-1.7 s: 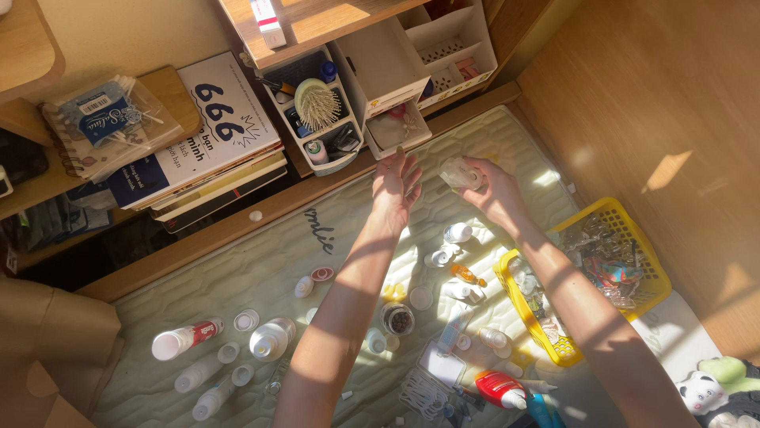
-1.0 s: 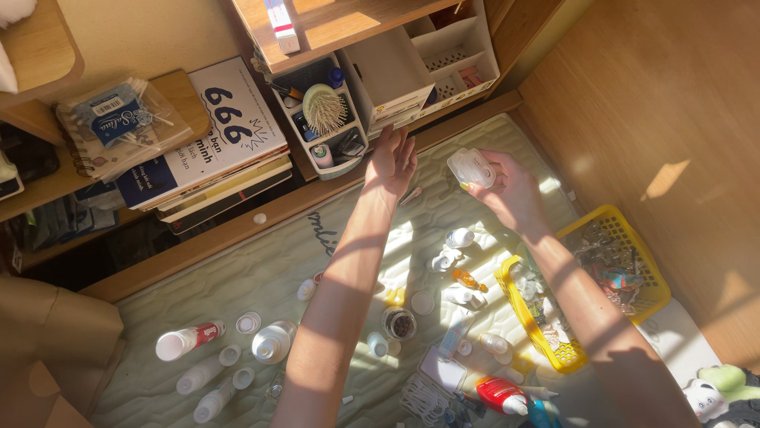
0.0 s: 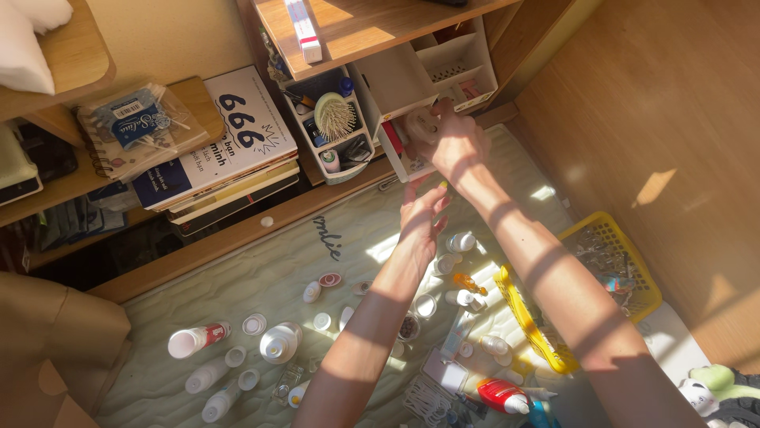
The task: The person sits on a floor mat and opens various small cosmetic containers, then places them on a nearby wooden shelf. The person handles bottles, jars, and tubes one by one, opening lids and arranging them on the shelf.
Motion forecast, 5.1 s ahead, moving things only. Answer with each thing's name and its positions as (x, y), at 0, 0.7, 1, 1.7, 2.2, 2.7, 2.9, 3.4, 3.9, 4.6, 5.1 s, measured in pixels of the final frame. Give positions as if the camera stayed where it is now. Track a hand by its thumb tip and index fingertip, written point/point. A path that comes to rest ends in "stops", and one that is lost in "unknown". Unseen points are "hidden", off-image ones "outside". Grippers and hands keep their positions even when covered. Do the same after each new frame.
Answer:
white organizer drawer with red item: (411, 149) (411, 141) (410, 140) (407, 136) (405, 131) (413, 129) (407, 124) stops
white dropper bottle with blue label: (462, 241) (462, 241) (462, 241) (462, 241) (462, 241) (462, 241) (462, 241) (458, 239) (430, 216) (447, 231) (479, 195)
small white dropper cap: hidden hidden hidden hidden hidden hidden hidden hidden (472, 248) (466, 222) (506, 178)
left hand: (443, 189)/(430, 175) (441, 179)/(425, 162) (438, 177)/(422, 158) (417, 152)/(420, 149) (410, 144)/(413, 139) (409, 137)/(404, 117) (415, 186)/(411, 161) (449, 255)/(468, 228) (437, 233)/(434, 205) (461, 256)/(458, 208) (493, 219)/(486, 171)
right hand: (411, 152)/(441, 114) (427, 140)/(429, 116) (439, 146)/(420, 119) (426, 130)/(424, 119) (425, 112)/(421, 120) (487, 147)/(463, 161) (475, 217)/(478, 208) (466, 265)/(468, 254) (462, 253)/(466, 243) (476, 226)/(495, 222) (498, 183)/(520, 165)

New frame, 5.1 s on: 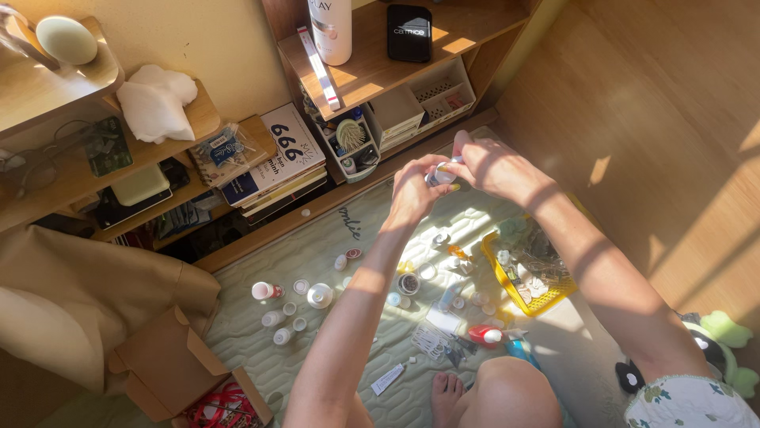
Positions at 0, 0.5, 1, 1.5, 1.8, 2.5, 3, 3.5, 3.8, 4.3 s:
white dropper bottle with blue label: (441, 176) (461, 123) (452, 72) hidden hidden hidden hidden hidden hidden hidden
small white dropper cap: (455, 163) (477, 108) hidden hidden hidden hidden hidden hidden hidden hidden
small white bottle cap: hidden (450, 227) (450, 227) (450, 227) (450, 227) (450, 227) (456, 233) (463, 241) (459, 246) (464, 247)
left hand: (453, 192)/(446, 160) (459, 172)/(432, 143) (450, 165)/(439, 152) (431, 168)/(423, 156) (433, 167)/(424, 155) (424, 218)/(421, 203) (438, 244)/(433, 224) (446, 253)/(437, 237) (450, 263)/(442, 245) (448, 263)/(441, 247)
right hand: (449, 166)/(464, 154) (469, 119)/(476, 111) (453, 64)/(459, 65) (418, 57)/(425, 54) (416, 63)/(425, 60) (457, 216)/(450, 207) (447, 228)/(441, 214) (460, 247)/(456, 230) (454, 254)/(455, 239) (464, 252)/(477, 254)

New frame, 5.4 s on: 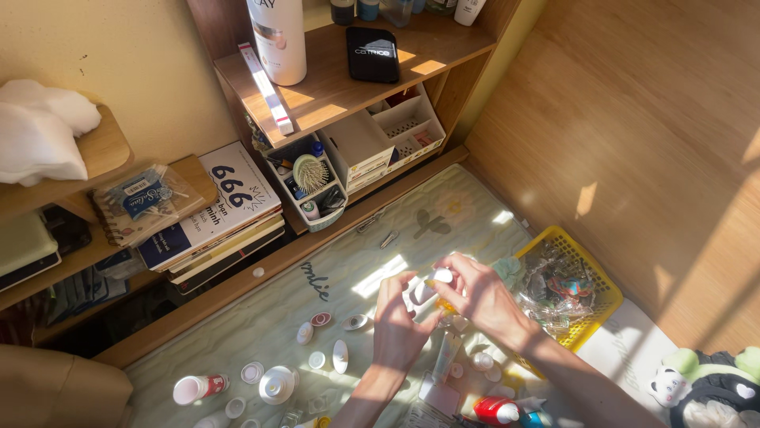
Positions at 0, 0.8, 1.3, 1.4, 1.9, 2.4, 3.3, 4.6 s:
small white bottle with printed label: (450, 306) (450, 306) (450, 306) (450, 306) (450, 306) (459, 314) (483, 335) (458, 351)
left hand: (440, 312)/(413, 278) (401, 314)/(379, 290) (393, 303)/(371, 277) (399, 301)/(376, 273) (445, 327)/(429, 299) (456, 320)/(448, 301) (480, 353)/(476, 330) (462, 372)/(460, 344)
right hand: (437, 283)/(440, 265) (357, 92)/(367, 75) (352, 95)/(361, 88) (357, 97)/(366, 91) (482, 321)/(482, 300) (480, 316)/(485, 305) (504, 345)/(498, 322) (474, 361)/(483, 343)

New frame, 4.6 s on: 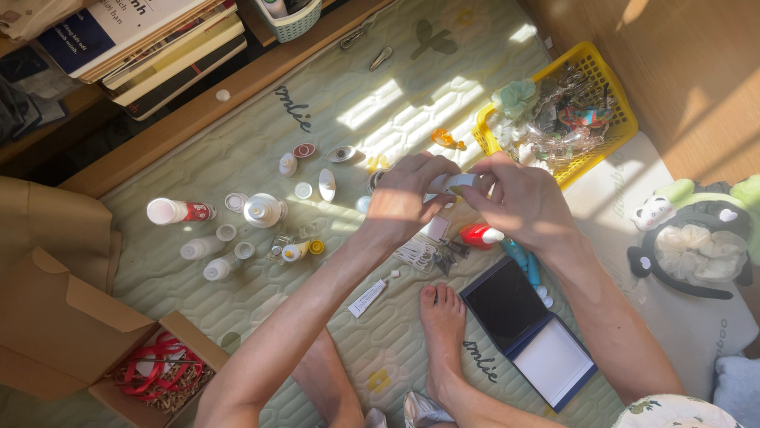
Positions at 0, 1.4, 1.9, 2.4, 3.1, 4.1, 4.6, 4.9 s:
small white bottle with printed label: (449, 183) outside hidden hidden hidden hidden hidden hidden
small pale pink bottle: (287, 164) (287, 164) (287, 164) (287, 164) hidden (384, 176) (389, 189) (385, 185)
pink oval cap: (304, 151) (304, 151) (304, 151) (304, 151) (329, 114) (401, 172) (414, 184) (408, 179)
left hand: (451, 204)/(453, 174) (417, 187)/(399, 149) (363, 157)/(342, 120) (232, 136)/(222, 119) (293, 143)/(274, 128) (387, 195)/(388, 163) (397, 205)/(394, 178) (396, 205)/(392, 172)
right hand: (466, 191)/(479, 174) outside outside (320, 121)/(313, 103) (327, 126)/(323, 110) (407, 191)/(373, 164) (397, 180)/(401, 160) (407, 199)/(398, 167)

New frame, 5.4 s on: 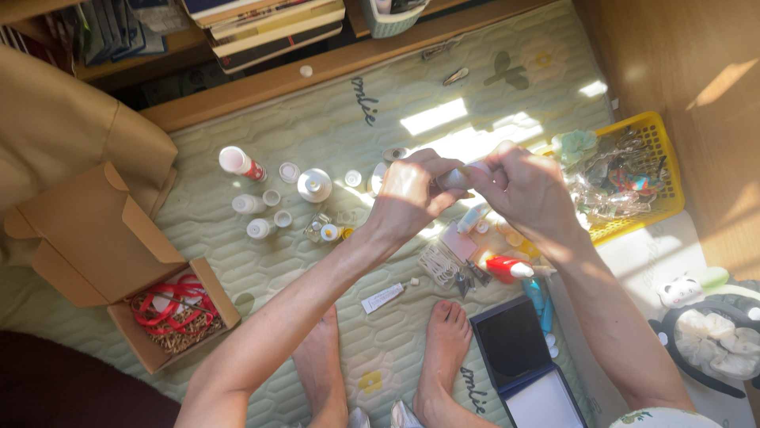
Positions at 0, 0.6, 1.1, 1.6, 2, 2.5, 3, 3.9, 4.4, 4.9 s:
small pale pink bottle: (454, 178) outside outside hidden hidden hidden hidden hidden hidden outside
pink oval cap: (477, 171) outside outside hidden hidden hidden hidden hidden hidden outside
gold oval sunscreen bottle: (379, 177) (379, 177) (379, 177) (379, 177) (387, 167) (403, 149) (450, 169) (450, 173) (464, 160) (526, 119)
oval sunscreen cap with blue top: (395, 153) (395, 153) (395, 153) (395, 153) (404, 146) (455, 132) (481, 159) (480, 165) (487, 142) (544, 93)
left hand: (462, 198)/(463, 170) (466, 185)/(455, 147) (458, 180)/(446, 141) (396, 142)/(391, 114) (399, 189)/(380, 158) (408, 163)/(407, 138) (459, 186)/(465, 147) (461, 188)/(464, 151) (474, 177)/(466, 148) (506, 178)/(497, 96)
right hand: (471, 174)/(490, 169) outside outside unknown

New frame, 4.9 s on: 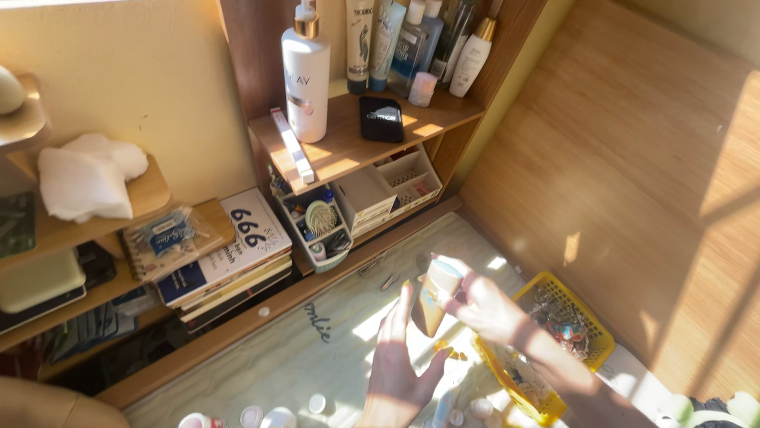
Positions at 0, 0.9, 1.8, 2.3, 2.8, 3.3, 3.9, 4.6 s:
gold oval sunscreen bottle: (429, 309) hidden hidden hidden hidden hidden (473, 80) hidden
oval sunscreen cap with blue top: (444, 275) hidden hidden hidden hidden hidden hidden (484, 50)
small glass jar with dark contents: hidden hidden (411, 361) (428, 343) (433, 359) (430, 363) (426, 360) (404, 70)
round white jar lid: hidden hidden (428, 346) (441, 347) (449, 356) (448, 363) (452, 353) (414, 47)
left hand: (438, 352)/(406, 296) (405, 331)/(392, 305) (420, 384)/(399, 347) (433, 362)/(425, 331) (440, 387)/(431, 343) (440, 392)/(429, 348) (450, 389)/(417, 332) (411, 380)/(382, 340)
right hand: (439, 293)/(437, 253) (470, 398)/(471, 390) (431, 363)/(420, 338) (443, 363)/(439, 326) (450, 368)/(450, 348) (454, 375)/(468, 359) (450, 360)/(444, 325) (412, 67)/(417, 32)

